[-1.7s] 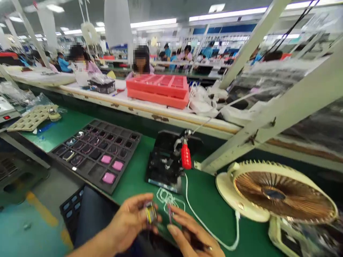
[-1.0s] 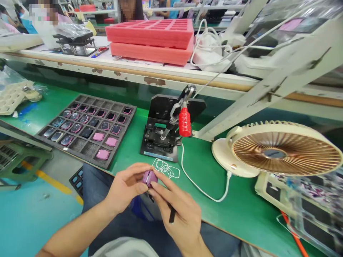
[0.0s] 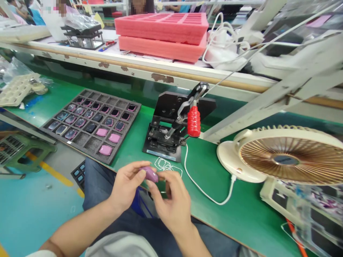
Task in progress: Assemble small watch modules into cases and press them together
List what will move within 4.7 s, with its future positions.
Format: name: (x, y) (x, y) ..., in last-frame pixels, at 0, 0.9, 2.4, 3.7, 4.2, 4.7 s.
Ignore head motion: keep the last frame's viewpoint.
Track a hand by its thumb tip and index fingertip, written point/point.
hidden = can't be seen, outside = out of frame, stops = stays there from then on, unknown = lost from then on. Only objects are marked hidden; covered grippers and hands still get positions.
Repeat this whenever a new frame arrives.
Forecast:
watch module in purple case: (150, 175) (149, 187) (151, 153) (163, 143) hidden hidden
purple watch back cover: (151, 173) (150, 185) (151, 153) (163, 142) hidden hidden
assembled purple watch case: hidden hidden (162, 141) (179, 182) (93, 142) (93, 144)
black tweezers: (162, 192) (166, 187) hidden (187, 199) (212, 167) (307, 46)
red-handled press lever: (194, 121) (194, 121) (228, 63) (226, 44) stops
left hand: (145, 171)/(148, 162) (147, 182)/(154, 179) (151, 158)/(156, 156) (159, 149)/(167, 143) (168, 151)/(166, 139) (166, 154)/(169, 144)
right hand: (150, 181)/(154, 175) (157, 176)/(156, 197) (216, 73)/(225, 43) (180, 188)/(181, 174) (91, 147)/(95, 142) (263, 15)/(236, 46)

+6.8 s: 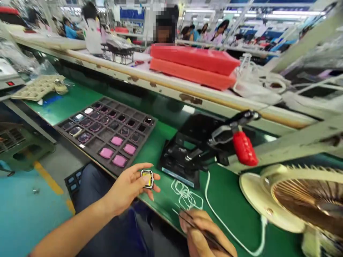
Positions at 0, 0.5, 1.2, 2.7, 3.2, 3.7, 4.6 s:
watch module in black case: (147, 178) (162, 205) (164, 207) hidden hidden (205, 254) (196, 231)
black tweezers: (203, 231) (193, 249) outside hidden hidden hidden outside
left hand: (151, 177)/(152, 168) (171, 210)/(171, 195) (171, 212)/(171, 194) unknown
right hand: (189, 228)/(186, 224) (168, 223)/(168, 221) (168, 229)/(165, 225) unknown

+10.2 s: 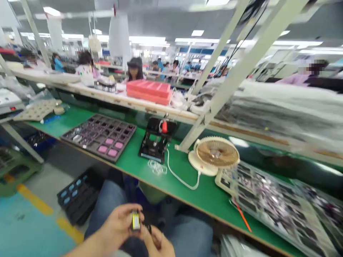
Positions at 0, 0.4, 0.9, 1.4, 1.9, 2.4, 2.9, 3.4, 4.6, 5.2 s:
watch module in purple case: hidden hidden hidden hidden hidden hidden hidden hidden (156, 145) (166, 159)
purple watch back cover: hidden hidden hidden hidden hidden hidden hidden hidden (156, 144) (166, 159)
watch module in black case: (136, 221) (139, 218) (146, 165) (142, 159) (144, 161) (143, 161) (149, 166) (153, 169) (140, 150) hidden
black watch back cover: (148, 228) (147, 220) (152, 169) (145, 159) (146, 161) (144, 161) (150, 166) (153, 168) (140, 149) hidden
black tweezers: hidden hidden (167, 186) (158, 176) (158, 180) (151, 179) (155, 177) (165, 174) hidden (173, 168)
left hand: (131, 213)/(139, 202) (138, 224)/(142, 211) (142, 162)/(144, 155) (141, 162)/(142, 152) (144, 165)/(145, 154) (144, 160)/(144, 155) (148, 163)/(148, 159) (148, 165)/(156, 165) (141, 152)/(142, 150) (153, 149)/(160, 148)
right hand: (143, 222)/(139, 227) (147, 233)/(139, 233) (154, 175)/(154, 169) (147, 168)/(145, 160) (148, 170)/(145, 161) (147, 168)/(147, 160) (147, 168)/(153, 179) (157, 164)/(157, 178) (157, 149)/(154, 146) (166, 163)/(167, 157)

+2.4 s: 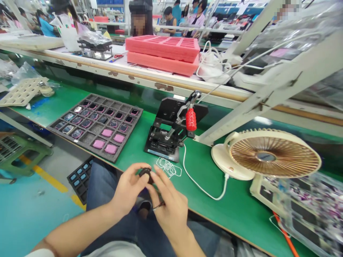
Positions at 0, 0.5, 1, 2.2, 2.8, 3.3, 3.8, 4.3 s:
watch module in purple case: hidden hidden hidden (166, 141) (180, 164) (91, 134) (88, 139) (88, 139)
purple watch back cover: hidden hidden hidden (166, 140) (180, 164) (91, 133) (88, 139) (88, 139)
watch module in black case: (146, 175) (155, 181) (161, 186) (143, 151) hidden hidden hidden hidden
black watch back cover: (147, 175) (157, 180) (162, 185) (143, 150) hidden hidden hidden hidden
black tweezers: (159, 206) (164, 198) (179, 195) hidden (190, 178) hidden hidden (213, 119)
red-handled press lever: (191, 119) (191, 119) (191, 119) (191, 119) (191, 119) (191, 119) (191, 119) (208, 101)
left hand: (147, 176)/(148, 164) (154, 178)/(154, 169) (154, 178)/(165, 183) (144, 154)/(146, 150) (161, 146)/(170, 144) (169, 149)/(169, 141) (170, 152)/(172, 143) (141, 163)/(150, 160)
right hand: (152, 184)/(152, 173) (153, 185)/(161, 199) (168, 181)/(167, 194) (167, 148)/(163, 142) (180, 171)/(181, 161) (90, 138)/(94, 134) (152, 100)/(152, 105) (196, 100)/(198, 87)

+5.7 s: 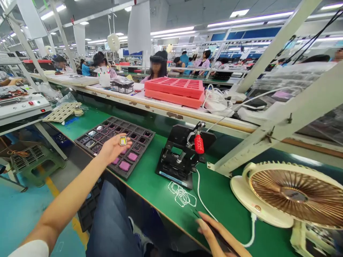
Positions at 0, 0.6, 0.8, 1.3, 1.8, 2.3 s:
watch module with yellow battery: (123, 141) (158, 199) (159, 199) (161, 198) (162, 201) (162, 197)
black tweezers: (215, 233) (184, 235) (187, 243) (186, 239) (185, 247) (213, 236)
left hand: (126, 136)/(128, 136) (166, 201)/(167, 191) (168, 204)/(168, 192) (171, 204)/(169, 193) (172, 207)/(171, 195) (163, 190)/(165, 186)
right hand: (192, 218)/(192, 209) (166, 215)/(165, 209) (168, 219)/(164, 211) (168, 214)/(165, 209) (169, 221)/(165, 212) (194, 211)/(194, 206)

